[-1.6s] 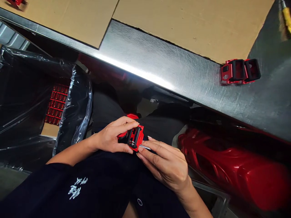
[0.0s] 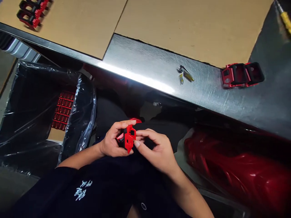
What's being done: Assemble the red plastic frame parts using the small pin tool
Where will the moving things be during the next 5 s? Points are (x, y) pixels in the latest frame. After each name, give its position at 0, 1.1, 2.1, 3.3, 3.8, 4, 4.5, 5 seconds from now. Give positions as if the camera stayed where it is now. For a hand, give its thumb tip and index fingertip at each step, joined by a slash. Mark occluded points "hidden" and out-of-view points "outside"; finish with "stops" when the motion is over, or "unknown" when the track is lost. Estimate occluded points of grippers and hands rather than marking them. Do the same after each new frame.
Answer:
red and black plastic frame: (130, 138) (131, 137) (133, 138) (135, 134) (134, 133) (135, 134) (135, 134) (127, 138)
red and black plastic frame: (120, 140) (122, 138) (123, 136) (124, 134) (122, 134) (121, 133) (121, 133) (115, 132)
left hand: (133, 156)/(128, 126) (134, 156)/(128, 120) (134, 155)/(134, 124) (133, 154)/(134, 123) (131, 147)/(132, 122) (132, 146)/(133, 122) (134, 145)/(133, 120) (122, 141)/(123, 133)
right hand: (135, 141)/(131, 136) (133, 148)/(129, 145) (136, 145)/(130, 142) (132, 146)/(132, 140) (133, 145)/(138, 140) (137, 144)/(137, 140) (138, 140)/(133, 139) (131, 142)/(130, 137)

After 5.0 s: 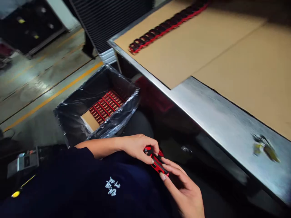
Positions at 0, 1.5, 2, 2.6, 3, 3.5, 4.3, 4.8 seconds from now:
red and black plastic frame: (148, 150) hidden (163, 149) (173, 165) (172, 166) (171, 167) (171, 168) (174, 166)
right hand: (161, 172)/(160, 166) (153, 144)/(155, 144) (156, 156)/(161, 152) (165, 172)/(172, 165) (163, 172)/(170, 167) (168, 178)/(166, 169) (172, 175)/(165, 170) (167, 174)/(164, 173)

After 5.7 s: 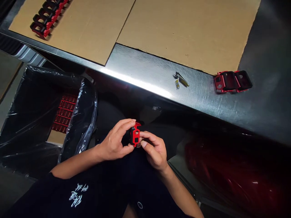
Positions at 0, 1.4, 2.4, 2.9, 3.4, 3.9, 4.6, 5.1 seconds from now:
metal nail clipper tool: (181, 79) (181, 79) (181, 79) (174, 105) (149, 149) (145, 148) stops
red and black plastic frame: (135, 136) (137, 139) (130, 127) (130, 128) (138, 139) (135, 139) (134, 136) (134, 137)
left hand: (132, 141)/(136, 121) (135, 151)/(127, 115) (130, 142)/(131, 115) (130, 143)/(131, 116) (135, 149)/(142, 124) (133, 150)/(138, 124) (133, 152)/(137, 123) (134, 154)/(137, 122)
right hand: (141, 141)/(136, 135) (143, 135)/(135, 133) (173, 94)/(189, 82) (175, 109)/(176, 101) (147, 154)/(143, 154) (142, 154)/(140, 154) (141, 151)/(137, 149) (142, 153)/(137, 151)

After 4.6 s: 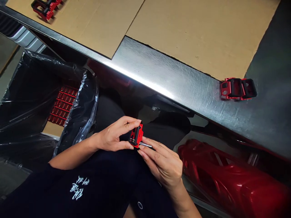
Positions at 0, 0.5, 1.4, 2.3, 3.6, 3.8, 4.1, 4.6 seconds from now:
metal nail clipper tool: (145, 145) (146, 147) (188, 76) stops
red and black plastic frame: (136, 135) (136, 135) (127, 132) (136, 145) (136, 147) stops
left hand: (134, 151)/(142, 122) (134, 152)/(142, 121) (128, 151)/(126, 122) (136, 152)/(142, 141) (136, 153)/(141, 143) stops
right hand: (142, 150)/(138, 147) (143, 152)/(139, 150) (182, 82)/(189, 79) (138, 140)/(134, 141) (138, 143)/(135, 150) (139, 143)/(132, 148) stops

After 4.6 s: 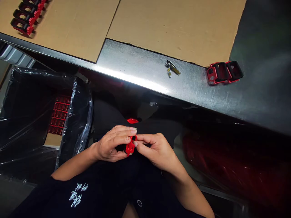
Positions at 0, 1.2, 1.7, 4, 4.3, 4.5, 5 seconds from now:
red and black plastic frame: (130, 146) (129, 133) (130, 133) hidden hidden (63, 144) (63, 144)
left hand: (131, 154)/(133, 139) (131, 152)/(125, 120) (131, 149)/(125, 120) unknown
right hand: (135, 142)/(129, 147) (129, 146)/(126, 142) (128, 145)/(129, 140) (127, 117)/(130, 115) (160, 107)/(156, 103) (174, 108)/(170, 104) (169, 80)/(161, 76)

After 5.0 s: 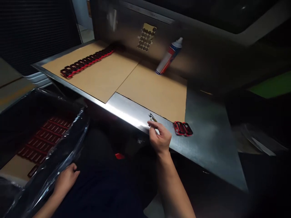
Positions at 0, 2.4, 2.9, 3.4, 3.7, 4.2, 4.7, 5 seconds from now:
red and black plastic frame: hidden hidden hidden (192, 135) (192, 135) (194, 133) (123, 148) (117, 164)
red and black plastic frame: hidden hidden hidden (198, 136) (198, 136) (201, 135) (127, 155) (125, 164)
left hand: (77, 170)/(75, 172) (72, 191)/(64, 187) (74, 191)/(70, 182) (77, 176)/(78, 163) (80, 163)/(80, 162) (116, 161)/(116, 165) (131, 151)/(126, 148) (125, 160)/(127, 158)

